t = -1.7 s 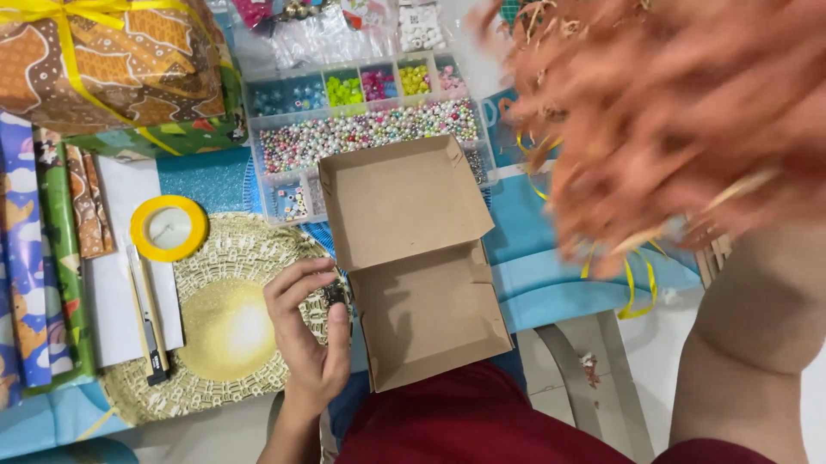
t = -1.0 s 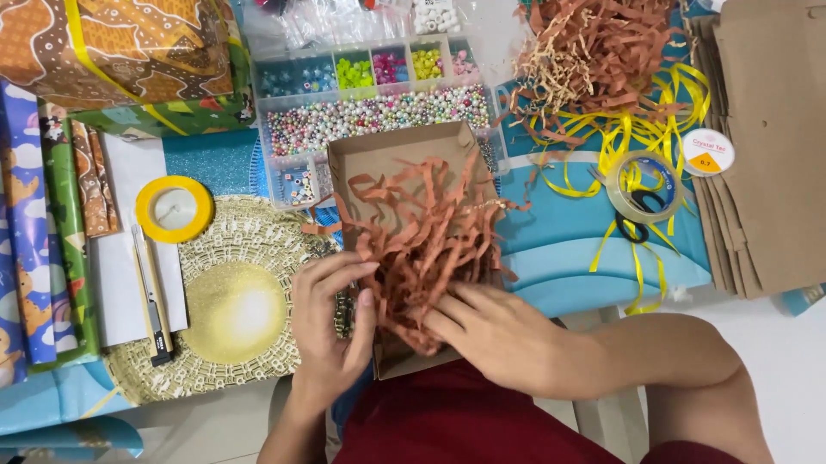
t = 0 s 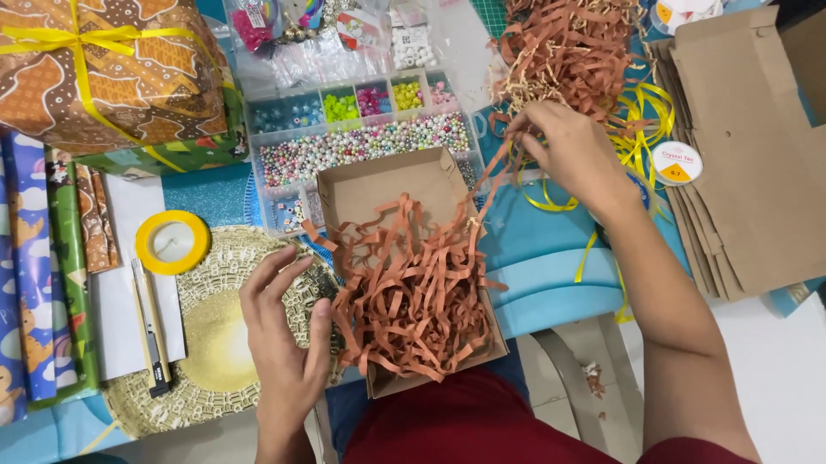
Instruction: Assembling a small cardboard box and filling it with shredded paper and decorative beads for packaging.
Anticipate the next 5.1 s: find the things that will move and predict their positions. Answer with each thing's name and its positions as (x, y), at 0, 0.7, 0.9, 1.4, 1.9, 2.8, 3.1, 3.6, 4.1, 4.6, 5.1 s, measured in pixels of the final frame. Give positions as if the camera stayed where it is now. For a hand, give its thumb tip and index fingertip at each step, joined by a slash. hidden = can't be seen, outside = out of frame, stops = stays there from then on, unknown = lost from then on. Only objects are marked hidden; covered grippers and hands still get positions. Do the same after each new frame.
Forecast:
handful of brown shredded paper: (408, 291) (408, 291) (416, 276) (424, 291) (424, 291) (420, 291) (426, 303) (426, 298) (424, 305) stops
large pile of brown shredded paper: (568, 54) (568, 54) (568, 54) (568, 54) (568, 54) (568, 54) (568, 54) (568, 54) (567, 58) (573, 25) (583, 71)
left hand: (320, 298)/(306, 262) (370, 363)/(334, 298) (367, 396)/(369, 301) (363, 346)/(363, 293) (378, 323)/(370, 280) (420, 331)/(417, 314) (428, 331)/(414, 320) (457, 354)/(397, 292) (415, 337)/(426, 328) (408, 342)/(407, 323) (369, 439)/(343, 308)
right hand: (522, 139)/(518, 135) (502, 275)/(494, 278) (402, 351)/(381, 342) (503, 172)/(479, 127) (478, 241)/(460, 174) (491, 377)/(451, 331) (522, 144)/(510, 113) (495, 309)/(478, 299) (520, 151)/(517, 77) (597, 32)/(607, 9) (512, 268)/(497, 225)

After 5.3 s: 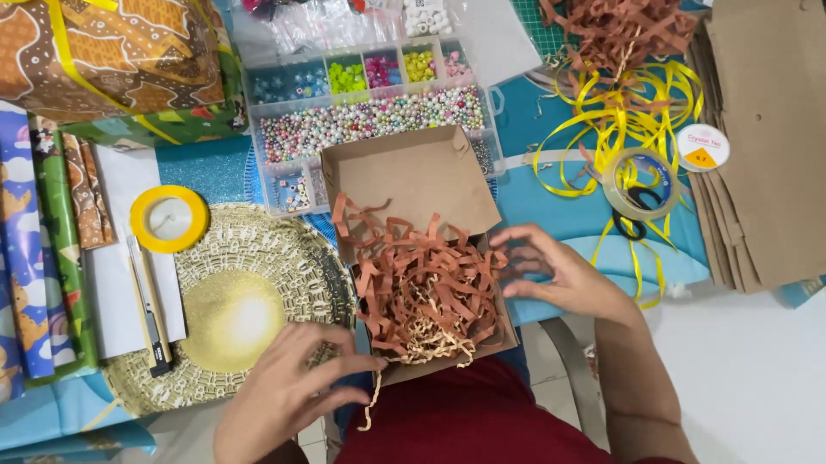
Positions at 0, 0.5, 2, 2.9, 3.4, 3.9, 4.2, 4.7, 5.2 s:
handful of brown shredded paper: (429, 290) (404, 283) (420, 299) (424, 297) (425, 309) (422, 297) (420, 300) (426, 293) (440, 283)
left hand: (371, 405)/(377, 360) (394, 367)/(384, 361) (390, 301)/(395, 306) (380, 319)/(390, 318) (384, 341)/(420, 320) (469, 396)/(420, 348) (457, 423)/(412, 362) (401, 316)/(407, 319) (393, 333)/(394, 303)
right hand: (505, 294)/(494, 244) (428, 322)/(413, 309) (430, 290)/(400, 271) (467, 303)/(450, 293) (470, 368)/(438, 305) (446, 342)/(415, 310) (436, 302)/(421, 283) (464, 295)/(449, 297) (515, 274)/(503, 266)

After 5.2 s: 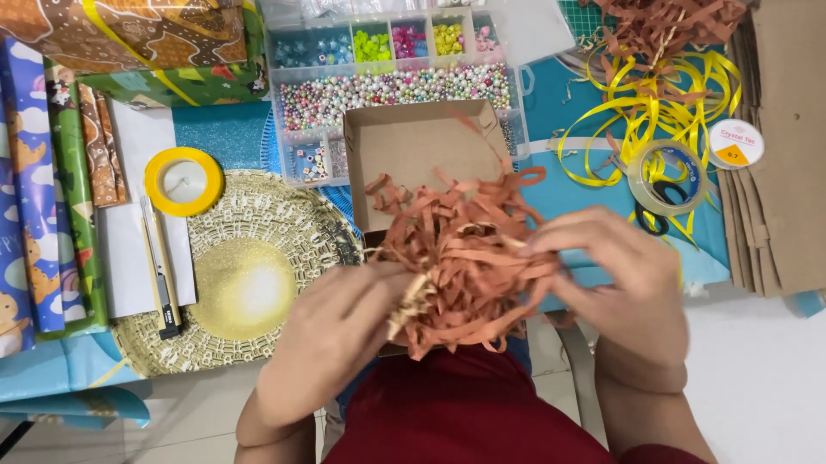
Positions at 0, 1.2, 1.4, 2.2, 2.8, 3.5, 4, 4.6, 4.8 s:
handful of brown shredded paper: (462, 264) (442, 286) (439, 292) (433, 277) (433, 277) (429, 274) (427, 297) (428, 301) (432, 289)
left hand: (409, 312)/(412, 282) (363, 292)/(376, 275) (350, 294)/(359, 277) (473, 380)/(436, 320) (473, 368)/(434, 308) (448, 413)/(412, 339) (348, 275)/(349, 248) (368, 313)/(375, 275) (414, 424)/(414, 360)
right hand: (538, 261)/(527, 251) (406, 254)/(379, 217) (420, 275)/(407, 267) (446, 312)/(440, 298) (453, 292)/(439, 279) (454, 326)/(442, 308) (404, 268)/(373, 234) (432, 289)/(409, 274) (487, 347)/(468, 325)

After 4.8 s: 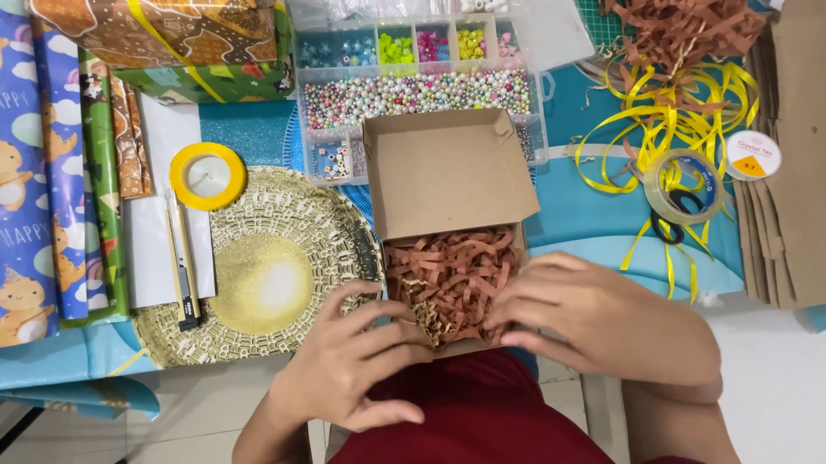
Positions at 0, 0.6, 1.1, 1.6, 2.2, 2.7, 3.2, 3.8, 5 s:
small cardboard box: (450, 233) (450, 233) (450, 233) (450, 233) (456, 237) (396, 249) (355, 250) (304, 251) (385, 226)
handful of brown shredded paper: (450, 286) (453, 286) (451, 291) (438, 294) (445, 295) (402, 272) stops
left hand: (431, 419)/(430, 357) (465, 364)/(432, 296) (378, 278)/(386, 260) (349, 246)/(347, 208) (389, 245)/(396, 211) (307, 270)/(303, 243) unknown
right hand: (503, 346)/(484, 323) (477, 289)/(451, 255) (517, 281)/(498, 253) (461, 298)/(430, 281) (466, 300)/(433, 278) (513, 299)/(476, 283) (441, 260)/(425, 221) (461, 292)/(440, 230) (567, 225)/(568, 209)

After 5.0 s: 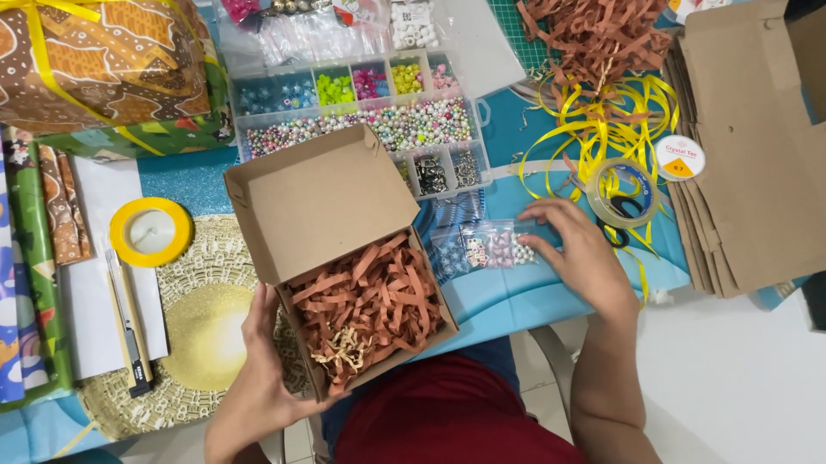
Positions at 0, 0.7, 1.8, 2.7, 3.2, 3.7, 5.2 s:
small bag of white beads: (523, 247) (393, 281) (380, 271) stops
small bag of letter beads: (476, 249) (476, 249) (476, 249) (489, 252) (397, 341) (314, 296) (311, 296)
small bag of pink beads: (499, 247) (499, 247) (499, 247) (499, 247) (499, 247) (499, 266) (325, 351)
left hand: (343, 400)/(259, 288) (353, 403)/(266, 286) (143, 383)/(99, 353) (367, 342)/(354, 323) (381, 341)/(355, 344) (300, 281)/(283, 294) (276, 340)/(282, 325)
right hand: (522, 237)/(521, 221) (413, 270)/(404, 252) (520, 235)/(517, 227) (481, 254)/(487, 237) (431, 346)/(431, 330) (514, 275)/(517, 272) (341, 367)/(344, 357)

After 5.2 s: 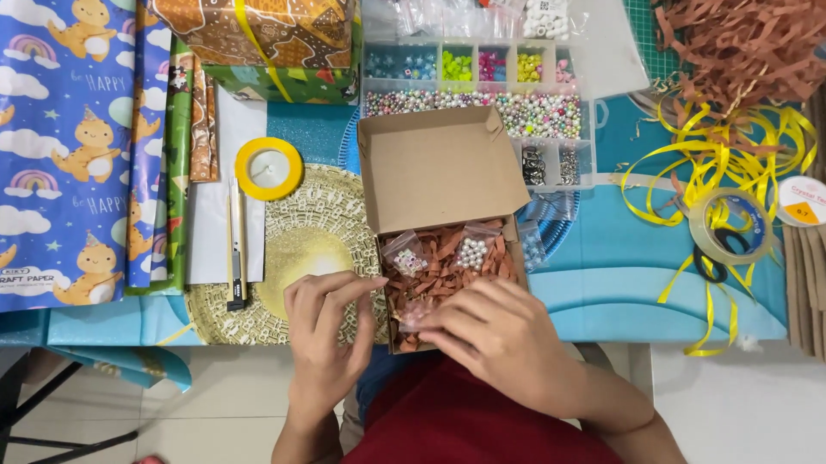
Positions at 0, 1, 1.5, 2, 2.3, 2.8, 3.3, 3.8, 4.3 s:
small bag of blue beads: (533, 247) (525, 238) (561, 285) (497, 306) (504, 310) stops
small clear bag of metal findings: (551, 209) (551, 209) (551, 209) (551, 209) (551, 209) (553, 234) (568, 229) (513, 369) (495, 349)
left hand: (364, 294)/(376, 281) (361, 293)/(369, 288) (441, 344)/(438, 320) (483, 373)/(472, 314) (494, 391)/(478, 318) (417, 348)/(407, 307) (455, 319)/(464, 310) (508, 385)/(532, 344) (491, 358)/(517, 327)
right hand: (420, 333)/(425, 324) (514, 251)/(530, 220) (535, 288)/(540, 283) (498, 317)/(489, 315) (530, 307)/(512, 292) (566, 249)/(565, 241) (575, 244)/(586, 232) (523, 368)/(538, 343) (508, 347)/(506, 337)

